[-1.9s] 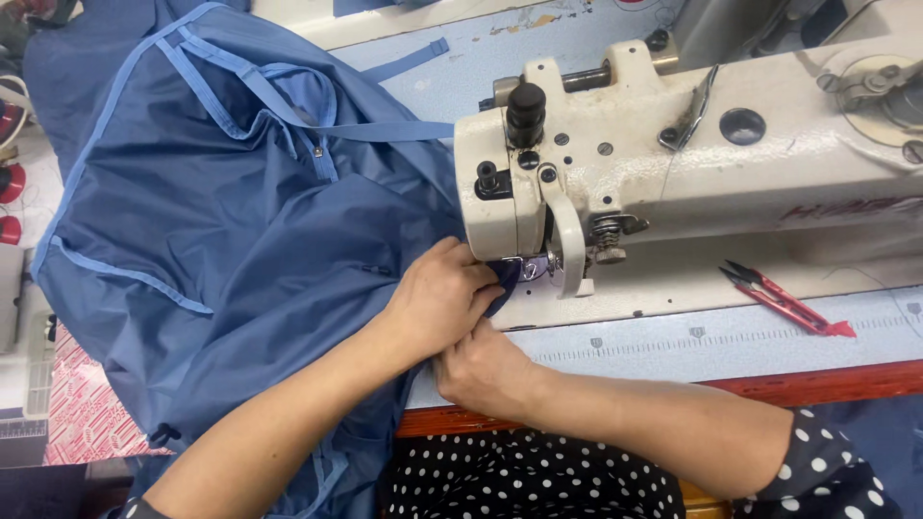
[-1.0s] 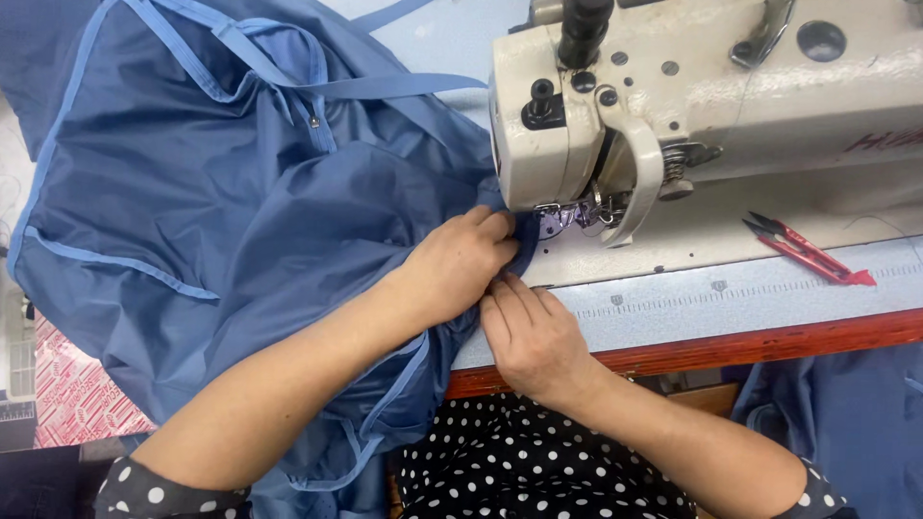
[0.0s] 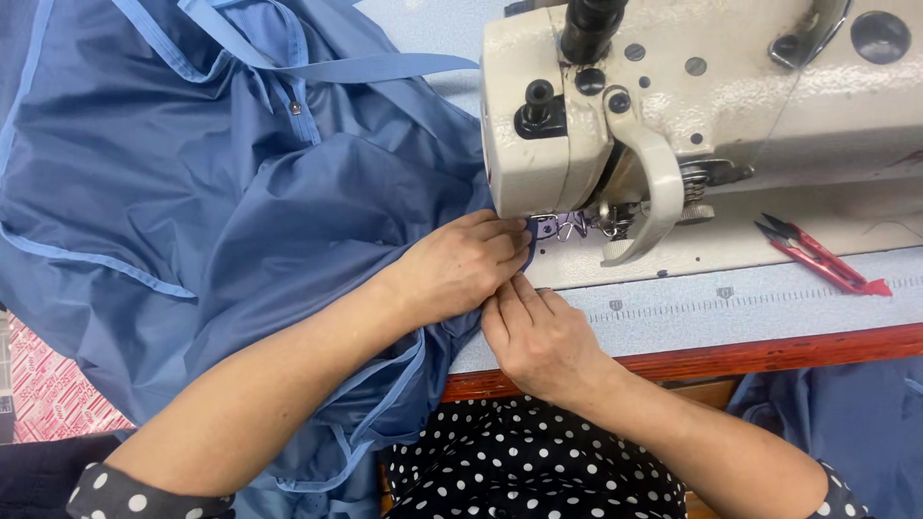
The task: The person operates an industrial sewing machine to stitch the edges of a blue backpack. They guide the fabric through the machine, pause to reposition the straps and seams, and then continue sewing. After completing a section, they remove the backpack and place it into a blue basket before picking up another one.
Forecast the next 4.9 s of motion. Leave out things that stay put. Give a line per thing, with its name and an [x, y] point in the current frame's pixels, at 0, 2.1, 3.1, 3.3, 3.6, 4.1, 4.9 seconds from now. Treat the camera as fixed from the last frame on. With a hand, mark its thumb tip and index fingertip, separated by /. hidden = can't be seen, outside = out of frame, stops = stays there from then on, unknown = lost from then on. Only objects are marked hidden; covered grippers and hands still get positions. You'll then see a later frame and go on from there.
blue inside-out backpack with light blue trim: [231, 195] [332, 201] [235, 204] [237, 204] [242, 205] [244, 205] [250, 217]
left hand: [518, 257]/[528, 256] [490, 332]/[463, 320] [490, 262]/[492, 263] [492, 256]/[495, 261] [500, 246]/[505, 243] [416, 253]/[417, 258] [496, 294]/[502, 280]
right hand: [495, 319]/[489, 296] [547, 308]/[521, 283] [491, 324]/[493, 314] [496, 320]/[498, 312] [508, 304]/[505, 299] [480, 331]/[485, 293] [495, 353]/[481, 319]

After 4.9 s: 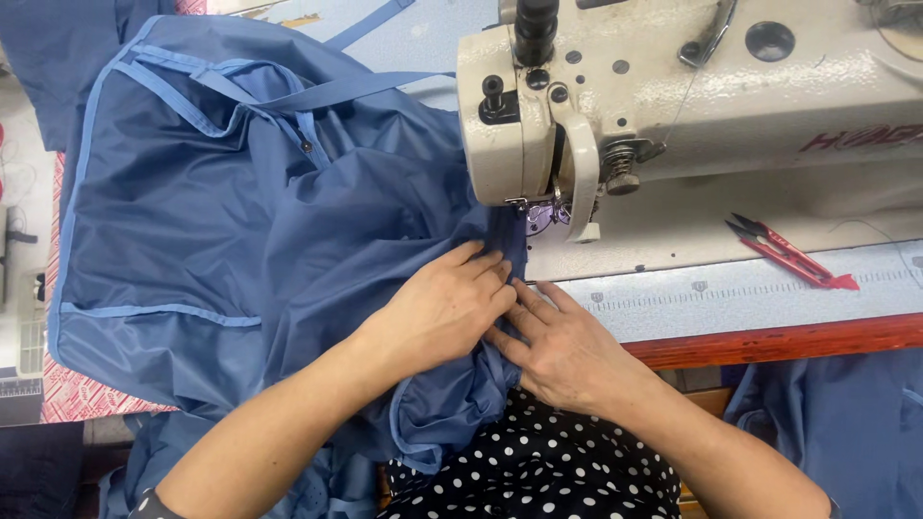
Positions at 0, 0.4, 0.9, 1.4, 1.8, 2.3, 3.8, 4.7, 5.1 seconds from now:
blue inside-out backpack with light blue trim: [283, 228] [290, 223] [292, 222] [292, 223] [293, 219] [295, 226] [295, 213] [288, 225] [277, 236]
left hand: [502, 304]/[508, 292] [505, 295]/[507, 290] [515, 283]/[508, 283] [504, 275]/[499, 270] [512, 285]/[518, 269] [518, 273]/[523, 261] [486, 259]/[465, 261] [430, 333]/[415, 325] [491, 359]/[478, 363]
right hand: [500, 359]/[487, 328] [506, 351]/[496, 322] [517, 346]/[503, 324] [508, 324]/[497, 276] [522, 330]/[507, 311] [526, 309]/[521, 299] [537, 293]/[513, 275] [519, 354]/[464, 323] [495, 354]/[451, 316]

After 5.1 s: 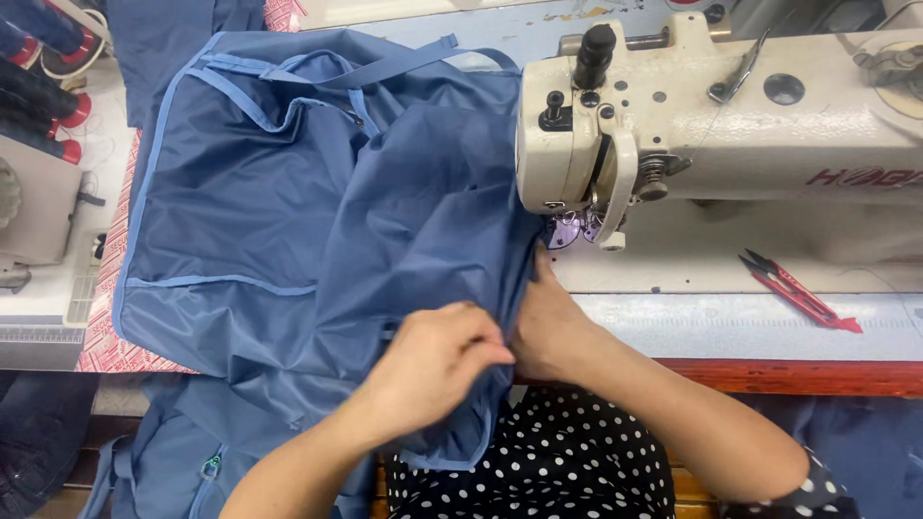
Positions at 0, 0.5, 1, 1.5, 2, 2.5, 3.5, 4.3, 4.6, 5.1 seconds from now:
blue inside-out backpack with light blue trim: [335, 219] [333, 216] [341, 212] [342, 212] [343, 211] [350, 214] [361, 197] [354, 197] stops
left hand: [514, 348]/[500, 352] [521, 418]/[522, 381] [339, 338]/[398, 321] [466, 355]/[472, 305] [517, 323]/[521, 318] [534, 323]/[538, 316] [534, 317]/[548, 293] [553, 301]/[546, 299] [541, 303]/[535, 303] [542, 305]/[541, 297]
right hand: [511, 356]/[475, 315] [529, 317]/[529, 306] [505, 290]/[488, 270] [519, 381]/[484, 351] [524, 364]/[524, 342] [552, 376]/[535, 343] [524, 348]/[531, 320] [543, 345]/[534, 325] [549, 350]/[533, 324] [548, 358]/[535, 328]

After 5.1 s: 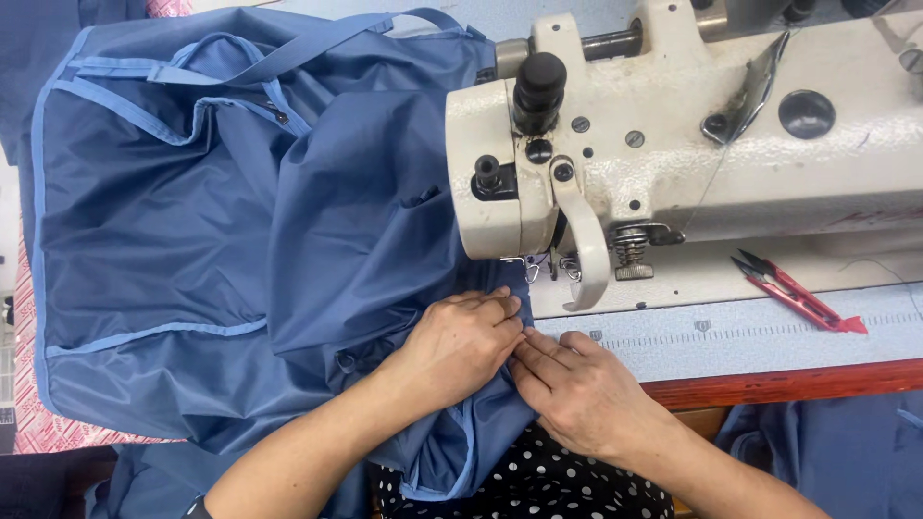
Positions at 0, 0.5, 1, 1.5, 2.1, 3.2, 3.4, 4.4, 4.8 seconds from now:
blue inside-out backpack with light blue trim: [271, 234] [274, 202] [274, 201] [274, 213] [278, 213] [268, 177] [269, 178] [274, 183] [268, 161]
left hand: [517, 332]/[514, 320] [511, 280]/[498, 294] [460, 338]/[454, 299] [531, 344]/[498, 342] [508, 327]/[505, 328] [519, 290]/[486, 297] [454, 302]/[473, 270] [533, 311]/[516, 306] [523, 280]/[507, 278]
right hand: [528, 393]/[511, 359] [530, 351]/[507, 320] [503, 384]/[503, 316] [520, 390]/[514, 366] [523, 398]/[518, 379] [512, 356]/[504, 334] [513, 358]/[514, 347] [519, 354]/[510, 339] [508, 322]/[502, 311]

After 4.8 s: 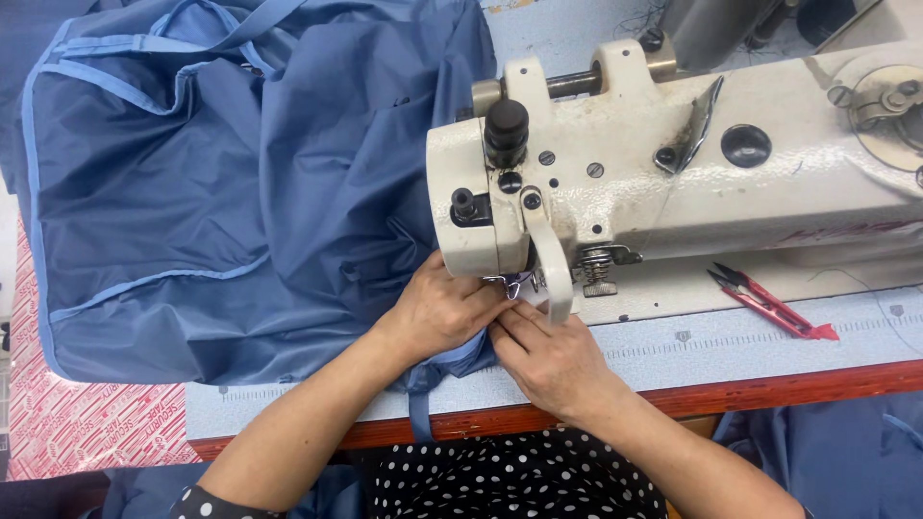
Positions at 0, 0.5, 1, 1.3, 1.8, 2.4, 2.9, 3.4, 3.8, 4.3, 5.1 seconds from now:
blue inside-out backpack with light blue trim: [265, 190] [262, 190] [267, 191] [266, 190] [264, 192] [260, 199] [256, 181] [248, 179] [247, 173] stops
left hand: [510, 297]/[496, 295] [476, 405]/[498, 377] [494, 377]/[471, 356] [470, 359]/[455, 331] [462, 319]/[474, 299] [501, 346]/[499, 344] [505, 318]/[497, 310] [504, 328]/[499, 314] [492, 342]/[479, 314] [477, 355]/[482, 327] [482, 329]/[499, 299]
right hand: [498, 337]/[491, 327] [482, 351]/[488, 325] [492, 371]/[482, 350] [482, 373]/[475, 350] [484, 372]/[476, 344] [509, 373]/[503, 369] [509, 349]/[494, 339] [510, 345]/[500, 330] [526, 325]/[502, 306] [528, 335]/[501, 315] [512, 333]/[494, 312]

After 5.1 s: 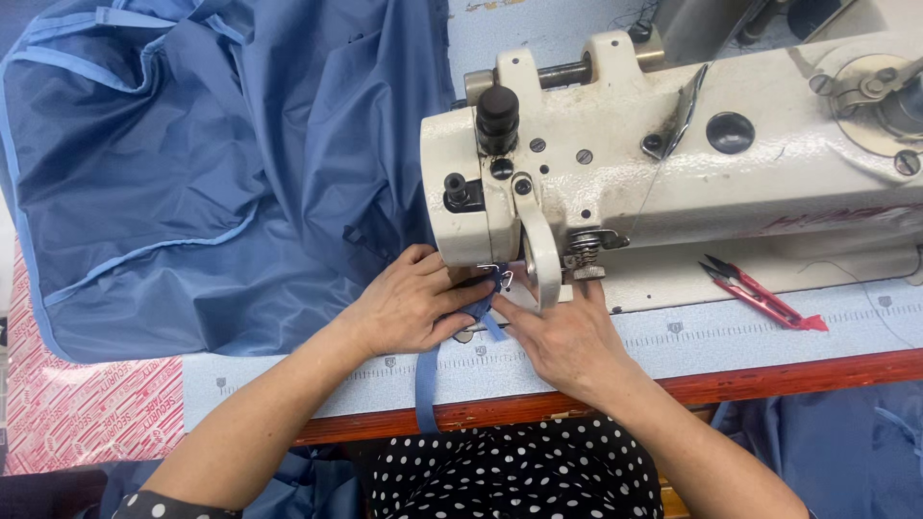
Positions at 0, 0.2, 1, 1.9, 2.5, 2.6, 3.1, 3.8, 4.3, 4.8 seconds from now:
blue inside-out backpack with light blue trim: [242, 159] [240, 163] [244, 170] [232, 217] [228, 211] [226, 211] [230, 207] [233, 208] [214, 219] [222, 236]
left hand: [476, 318]/[493, 289] [479, 314]/[496, 284] [482, 298]/[492, 289] [490, 284]/[495, 267] [480, 282]/[486, 275] [482, 277]/[488, 272] [489, 269]/[486, 270] [486, 253]/[479, 254] [486, 242]/[481, 244] [469, 283]/[468, 283]
right hand: [506, 322]/[489, 302] [510, 320]/[490, 303] [502, 333]/[498, 296] [507, 315]/[501, 282] [510, 295]/[500, 279] [512, 291]/[504, 277] [513, 299]/[508, 272] [508, 291]/[518, 255] [507, 291]/[521, 261] [502, 304]/[491, 279]

